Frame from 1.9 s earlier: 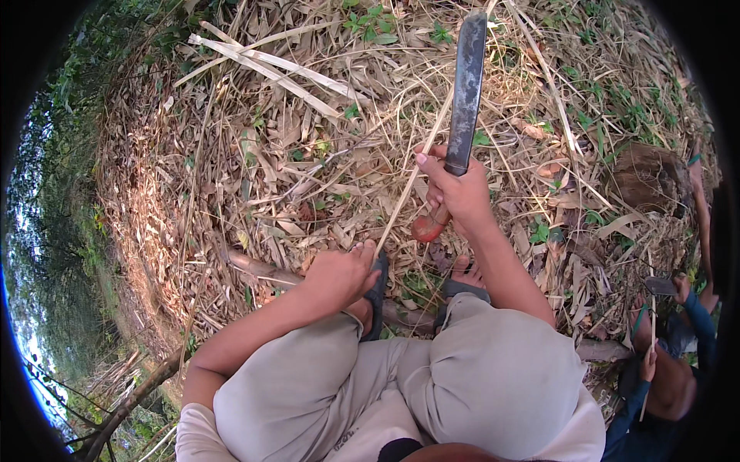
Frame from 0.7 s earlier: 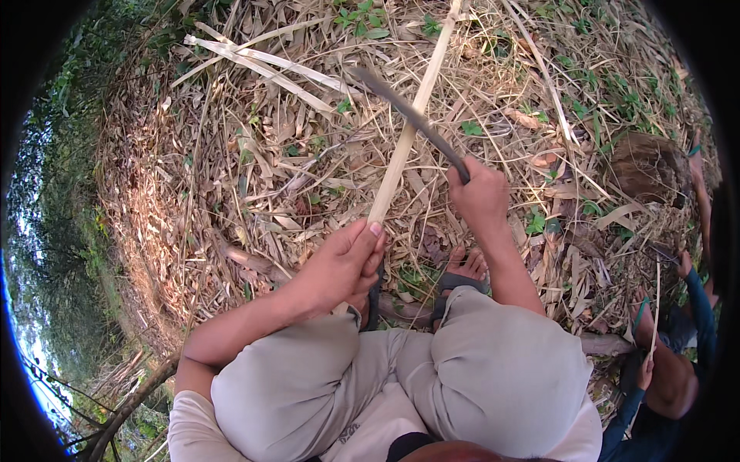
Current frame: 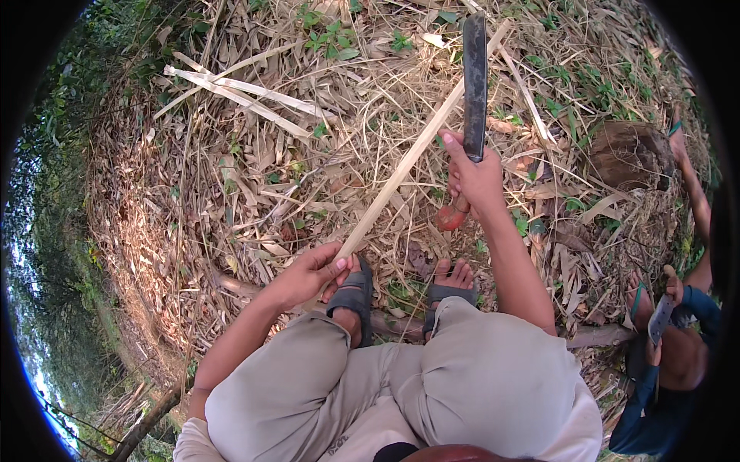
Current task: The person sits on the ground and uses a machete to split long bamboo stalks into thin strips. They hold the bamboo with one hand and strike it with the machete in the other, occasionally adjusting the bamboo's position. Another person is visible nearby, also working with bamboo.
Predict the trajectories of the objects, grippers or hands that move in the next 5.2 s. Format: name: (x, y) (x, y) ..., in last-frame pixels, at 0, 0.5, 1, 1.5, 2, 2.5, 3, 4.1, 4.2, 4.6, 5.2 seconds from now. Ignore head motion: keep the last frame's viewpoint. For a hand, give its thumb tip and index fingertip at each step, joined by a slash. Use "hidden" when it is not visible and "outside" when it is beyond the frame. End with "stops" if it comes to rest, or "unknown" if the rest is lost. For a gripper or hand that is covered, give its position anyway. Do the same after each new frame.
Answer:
machete with red handle: (474, 118) (477, 119) (436, 126) (539, 158) (653, 240) (683, 209) (667, 181) (655, 186) (654, 187) (656, 184) (660, 190)
flat bamboo strip: (408, 162) (417, 165) (374, 178) (419, 145) (582, 107) (568, 89) (579, 96) (578, 104) (577, 104) (582, 102) (589, 104)
left hand: (349, 259)/(353, 268) (334, 263)/(334, 264) (368, 190)/(377, 207) (422, 153)/(414, 172) (612, 126)/(599, 121) (599, 107)/(597, 105) (598, 112)/(602, 110) (601, 118)/(599, 116) (604, 119)/(600, 117) (620, 121)/(598, 119) (628, 126)/(614, 115)
right hand: (445, 137)/(443, 146) (444, 140)/(443, 144) (407, 176)/(397, 171) (515, 199)/(516, 179) (620, 259)/(636, 241) (662, 231)/(657, 223) (657, 212)/(650, 214) (647, 204)/(637, 221) (646, 204)/(636, 221) (650, 197)/(631, 212) (651, 206)/(641, 215)

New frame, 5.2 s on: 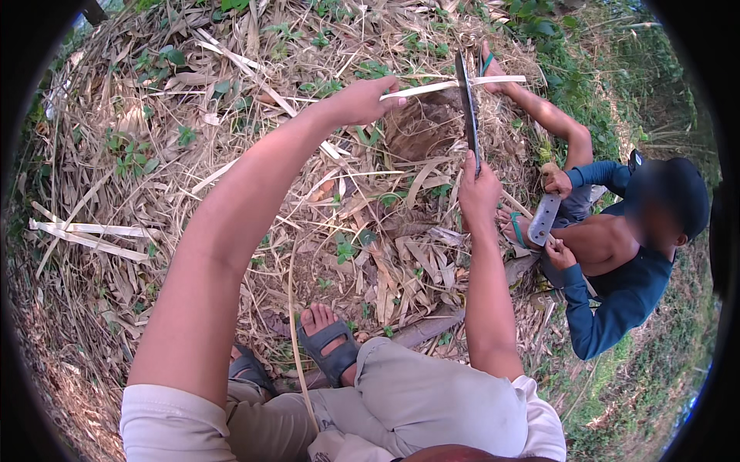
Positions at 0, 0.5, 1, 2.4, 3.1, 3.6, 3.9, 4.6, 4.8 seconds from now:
machete with red handle: (473, 133) (474, 127) (472, 138) (307, 113) (201, 223) (196, 217) (192, 224) (196, 232) (192, 237)
flat bamboo strip: (358, 104) (356, 98) (333, 105) (137, 251) (129, 310) (150, 334) (151, 336) (150, 328) (158, 331)
left hand: (405, 99)/(391, 97) (401, 93)/(387, 94) (404, 103)/(393, 102) (161, 234)/(153, 267) (137, 288)/(144, 314) (158, 298)/(165, 332) (147, 301)/(156, 343) (160, 305)/(162, 312) (157, 297)/(169, 316)
right hand: (469, 153)/(465, 167) (472, 149)/(472, 166) (469, 157)/(470, 177) (278, 186)/(281, 157) (189, 243)/(187, 237) (187, 243)/(186, 235) (177, 258)/(179, 252) (184, 267)/(191, 260) (177, 269)/(185, 262)

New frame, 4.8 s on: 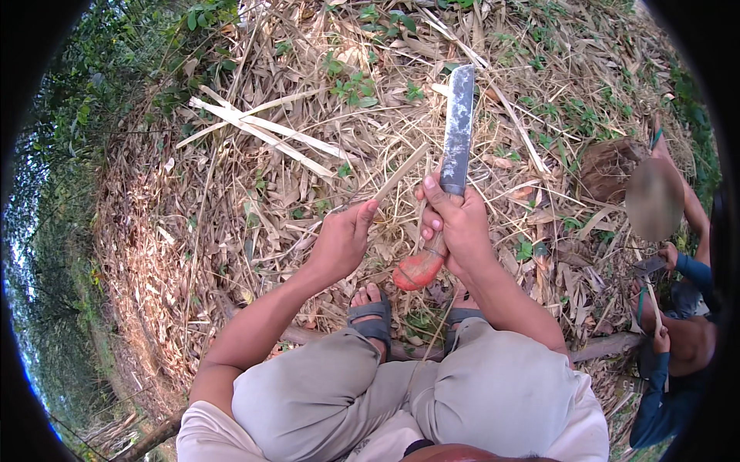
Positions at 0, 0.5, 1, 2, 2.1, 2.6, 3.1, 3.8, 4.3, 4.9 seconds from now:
machete with red handle: (454, 164) (422, 182) (491, 171) (508, 161) (505, 162) (506, 157) (529, 166) (641, 226) (656, 221) hidden
flat bamboo strip: (345, 231) (295, 190) (259, 151) (327, 165) (328, 166) (353, 175) (398, 173) (531, 167) (550, 128) (550, 125)
left hand: (369, 201)/(362, 225) (277, 108)/(295, 129) (159, 142)/(179, 135) (231, 148)/(226, 151) (232, 148)/(227, 150) (255, 159)/(254, 158) (292, 165)/(270, 168) (556, 177)/(538, 176) (581, 142)/(582, 139) (574, 139)/(579, 134)
right hand: (428, 182)/(430, 181) (402, 224)/(405, 216) (459, 197)/(468, 193) (468, 191)/(478, 179) (469, 194)/(477, 180) (473, 188)/(470, 180) (508, 179)/(498, 191) (626, 244)/(619, 236) (639, 247)/(637, 237) (705, 236)/(694, 216)

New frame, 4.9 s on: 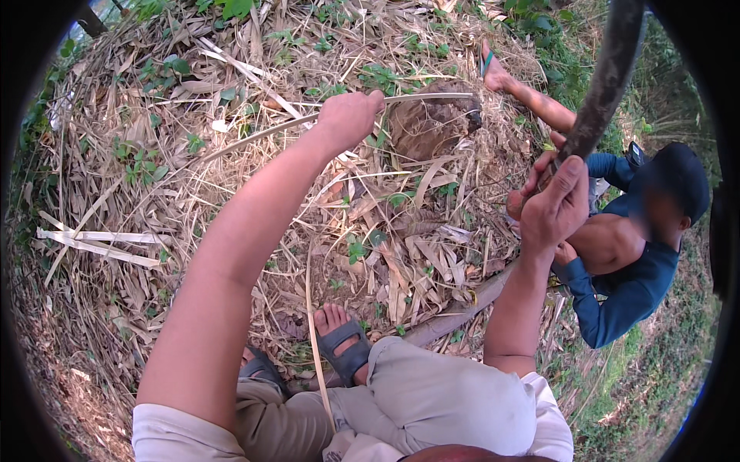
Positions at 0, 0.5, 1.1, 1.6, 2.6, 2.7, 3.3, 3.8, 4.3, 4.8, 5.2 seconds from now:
machete with red handle: (595, 110) (474, 131) (477, 135) (476, 143) (471, 141) (472, 138) (475, 146) (476, 138) (470, 141) (496, 148) (385, 179)
flat bamboo strip: (333, 112) (324, 109) (331, 124) (333, 114) (333, 113) (332, 117) (336, 113) (335, 114) (334, 115) (337, 137) (252, 137)
left hand: (367, 114)/(372, 105) (373, 103)/(376, 101) (386, 115)/(377, 104) (366, 110)/(379, 101) (365, 109)/(379, 96) (368, 113)/(375, 99) (373, 113)/(376, 109) (377, 110)/(380, 108) (371, 120)/(381, 114) (374, 121)/(372, 138) (258, 91)/(278, 97)
right hand: (577, 160)/(551, 138) (469, 153)/(470, 172) (474, 160)/(465, 177) (471, 166)/(466, 186) (469, 152)/(457, 175) (470, 150)/(458, 174) (471, 166)/(467, 184) (474, 159)/(472, 175) (469, 165)/(471, 180) (490, 166)/(476, 185) (377, 202)/(372, 220)

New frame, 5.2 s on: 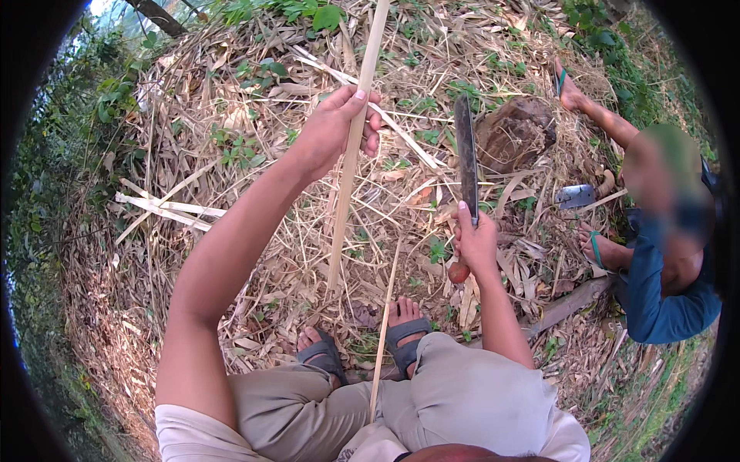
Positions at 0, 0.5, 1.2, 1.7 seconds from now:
machete with red handle: (468, 185) (317, 203) (256, 213) (246, 263)
flat bamboo strip: (355, 133) (206, 214) (255, 255) (281, 260)
left hand: (360, 95)/(378, 101) (197, 188)/(214, 178) (254, 242)/(265, 248) (277, 277)/(291, 283)
right hand: (460, 204)/(454, 222) (320, 241)/(312, 244) (298, 258)/(290, 244) (304, 279)/(298, 262)

